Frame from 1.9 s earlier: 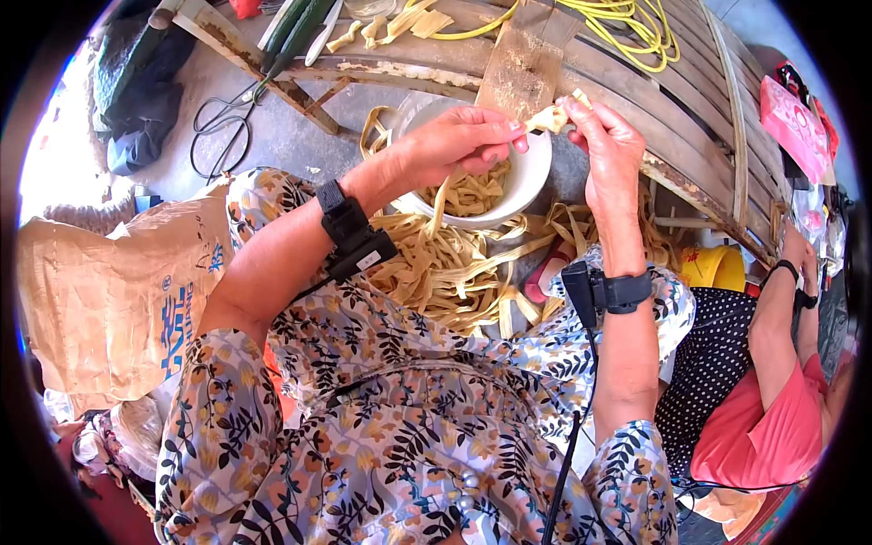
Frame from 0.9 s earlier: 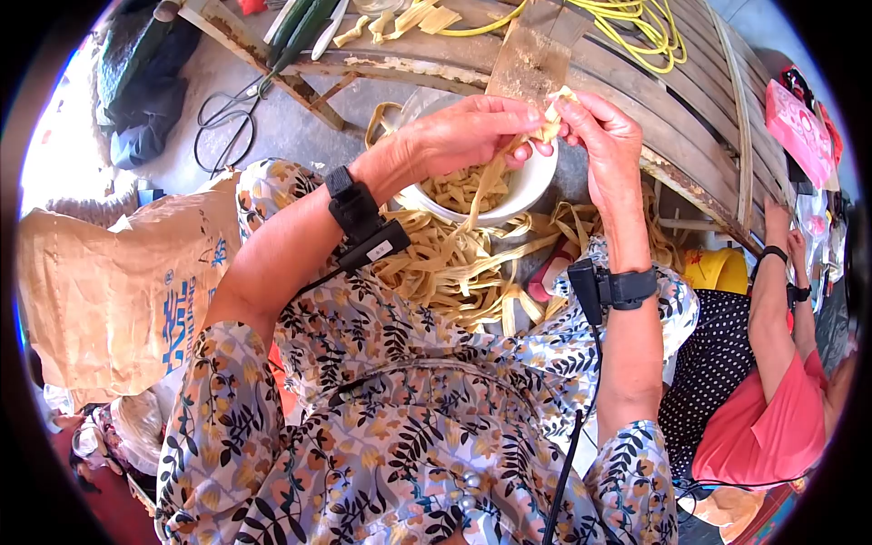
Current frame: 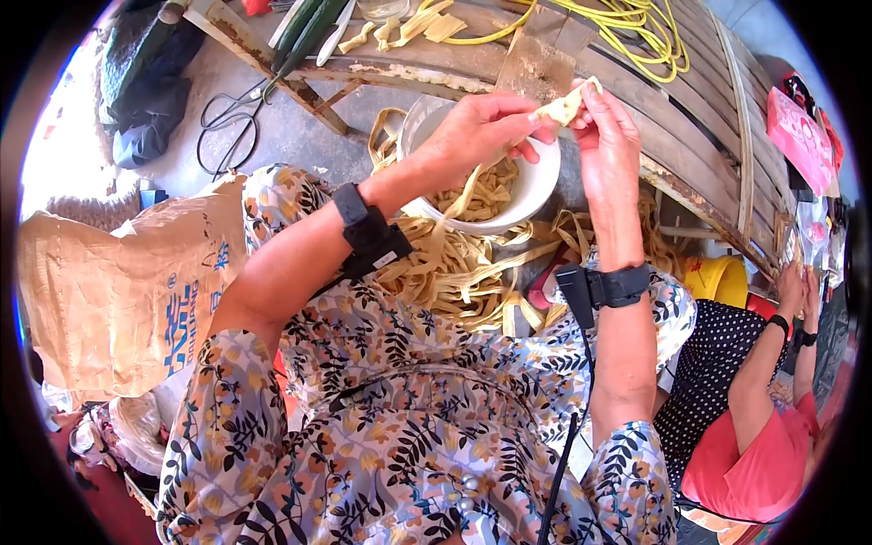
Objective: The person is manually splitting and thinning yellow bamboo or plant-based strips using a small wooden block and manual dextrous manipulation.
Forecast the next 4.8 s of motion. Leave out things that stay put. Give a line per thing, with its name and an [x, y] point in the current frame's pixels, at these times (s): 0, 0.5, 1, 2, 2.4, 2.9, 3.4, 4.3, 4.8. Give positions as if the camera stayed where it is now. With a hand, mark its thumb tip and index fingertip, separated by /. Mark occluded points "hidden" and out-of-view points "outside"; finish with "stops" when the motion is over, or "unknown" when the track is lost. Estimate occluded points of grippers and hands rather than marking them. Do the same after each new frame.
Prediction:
long pale yellow strip: [552, 112] [533, 124] [546, 89] [510, 32] [516, 81] [539, 124] [512, 145] [541, 147] [562, 124]
left hand: [540, 123]/[550, 132] [531, 125]/[540, 140] [515, 96]/[519, 112] [496, 42]/[501, 50] [508, 100]/[513, 107] [518, 125]/[525, 114] [516, 122]/[505, 140] [542, 129]/[535, 140] [542, 129]/[551, 143]
right hand: [590, 93]/[575, 85] [553, 118]/[550, 111] [604, 86]/[594, 91] [602, 71]/[593, 80] [562, 120]/[580, 92] [594, 112]/[581, 96] [553, 175]/[508, 190] [535, 144]/[532, 151] [597, 117]/[590, 106]

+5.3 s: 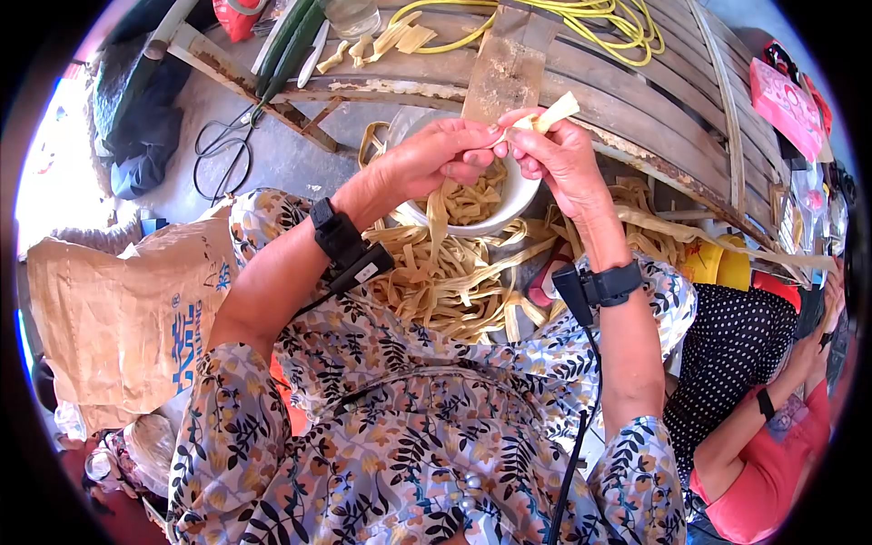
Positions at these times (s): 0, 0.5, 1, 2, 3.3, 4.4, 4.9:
long pale yellow strip: [507, 134] [503, 104] [503, 31] [493, 98] [517, 140] [515, 140] [506, 143]
left hand: [496, 133]/[499, 154] [487, 112]/[484, 127] [481, 29]/[485, 37] [473, 109]/[480, 100] [508, 141]/[519, 152] [497, 148]/[505, 167] [490, 144]/[493, 165]
right hand: [516, 135]/[507, 125] [559, 90]/[554, 92] [558, 40]/[553, 45] [545, 120]/[552, 116] [520, 132]/[528, 117] [559, 120]/[551, 110] [528, 137]/[523, 131]

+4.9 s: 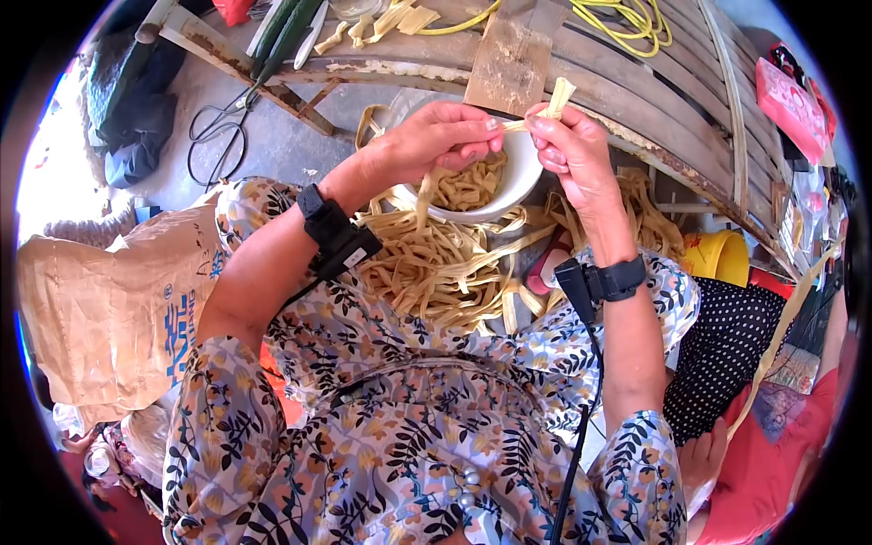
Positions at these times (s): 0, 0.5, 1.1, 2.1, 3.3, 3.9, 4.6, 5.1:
long pale yellow strip: [512, 127] [514, 88] [523, 19] [499, 73] [500, 137] [512, 113] [504, 104] [506, 117]
left hand: [496, 127]/[498, 149] [496, 87]/[494, 112] [506, 14]/[502, 24] [479, 85]/[486, 76] [516, 143]/[529, 164] [517, 119]/[501, 138] [500, 105]/[497, 123] [505, 120]/[501, 129]
right hand: [536, 121]/[530, 115] [553, 85]/[544, 82] [561, 22]/[559, 25] [538, 97]/[552, 88] [496, 140]/[489, 125] [503, 128]/[511, 121] [511, 124]/[519, 114] [497, 135]/[512, 139]

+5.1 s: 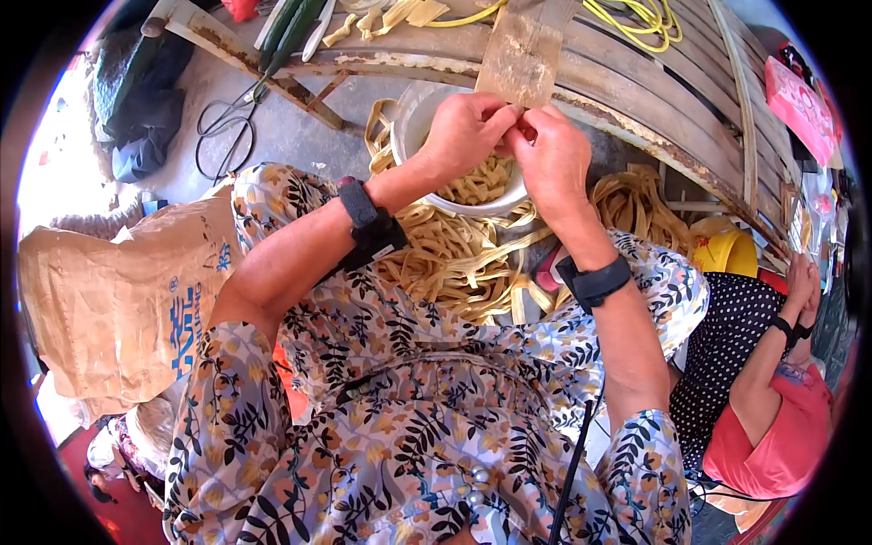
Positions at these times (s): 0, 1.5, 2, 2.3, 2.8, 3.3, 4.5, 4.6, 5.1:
long pale yellow strip: [518, 110] [530, 110] [540, 111] [529, 117] [529, 109] [470, 166] [517, 105] [519, 109] [525, 96]
left hand: [516, 113]/[513, 122] [525, 110]/[536, 133] [518, 112]/[513, 137] [513, 111]/[509, 138] [514, 120]/[520, 142] [547, 108]/[549, 120] [517, 113]/[526, 125] [514, 117]/[524, 132] [510, 110]/[515, 128]
right hand: [508, 128]/[524, 132] [545, 95]/[541, 100] [590, 82]/[587, 87] [541, 103]/[534, 96] [564, 89]/[554, 93] [544, 71]/[520, 81] [541, 91]/[535, 83] [556, 87]/[550, 82] [601, 73]/[602, 60]

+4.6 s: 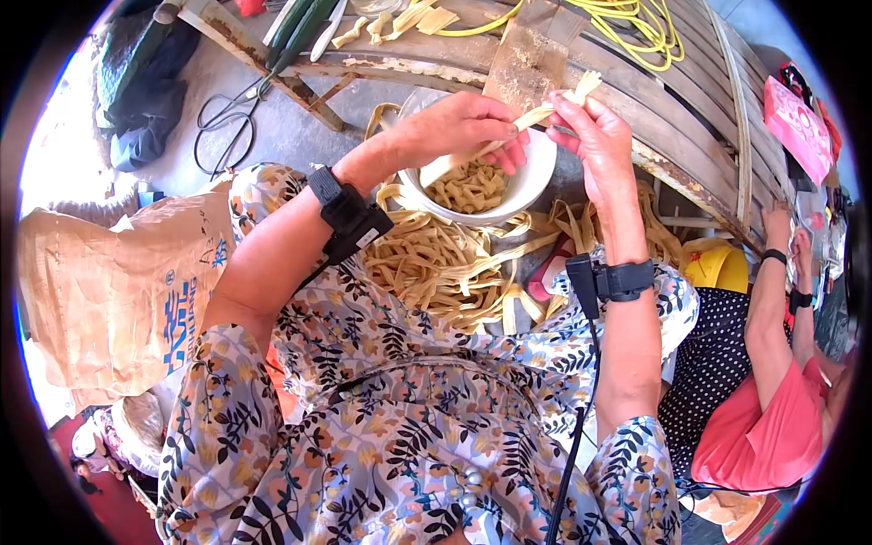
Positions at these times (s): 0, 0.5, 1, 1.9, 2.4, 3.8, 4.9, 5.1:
long pale yellow strip: [523, 121] [530, 109] [501, 116] [521, 111] [498, 110] [502, 97] [509, 93] [527, 70]
left hand: [518, 130]/[527, 145] [515, 122]/[519, 140] [500, 86]/[527, 97] [485, 120]/[511, 104] [486, 111]/[488, 104] [483, 80]/[489, 112] [490, 75]/[505, 86] [502, 53]/[518, 59]
right hand: [561, 102]/[554, 97] [605, 91]/[606, 77] [519, 135]/[511, 100] [520, 109]/[510, 129] [503, 124]/[503, 108] [534, 124]/[531, 111] [537, 121]/[537, 101] [559, 93]/[557, 71]

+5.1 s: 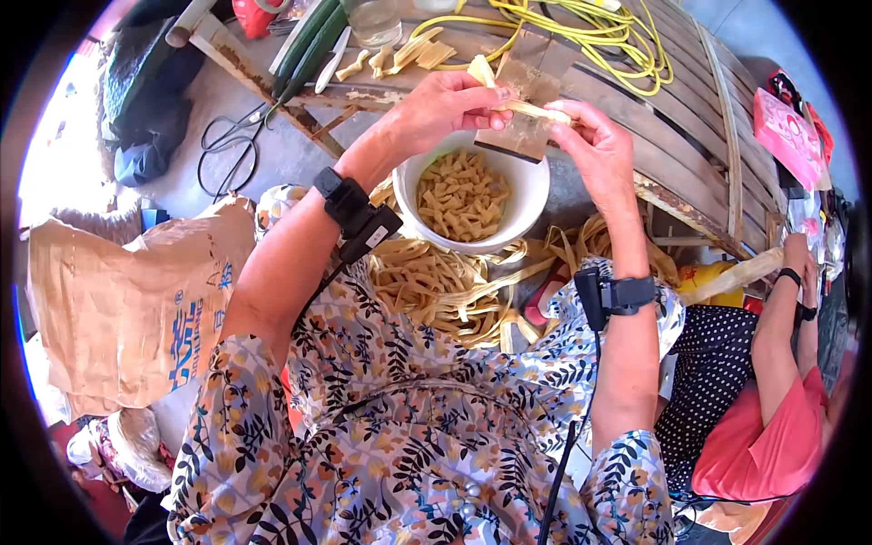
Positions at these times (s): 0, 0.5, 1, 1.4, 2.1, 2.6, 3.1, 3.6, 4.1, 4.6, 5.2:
long pale yellow strip: [520, 108] [527, 97] [537, 64] [539, 58] [534, 58] [502, 53] [482, 148] [491, 165] [504, 171] [512, 177] [515, 161]
short yellow strip offcut: hidden hidden hidden hidden hidden [562, 79] [499, 194] hidden hidden hidden hidden
left hand: [498, 92]/[513, 97] [512, 85]/[516, 83] [520, 54]/[523, 53] [527, 50]/[528, 48] [519, 49]/[523, 47] [492, 32]/[511, 48] [490, 152]/[501, 158] [475, 142]/[479, 144] [488, 155]/[489, 158] [503, 190]/[518, 169] [503, 175]/[512, 156]
right hand: [551, 129]/[549, 108] [562, 112]/[558, 98] [569, 75]/[564, 64] [567, 70]/[566, 59] [558, 69]/[560, 57] [568, 87]/[568, 80] [514, 185]/[514, 173] [519, 165]/[510, 163] [518, 164]/[512, 162] [529, 160]/[519, 159] [537, 154]/[527, 141]

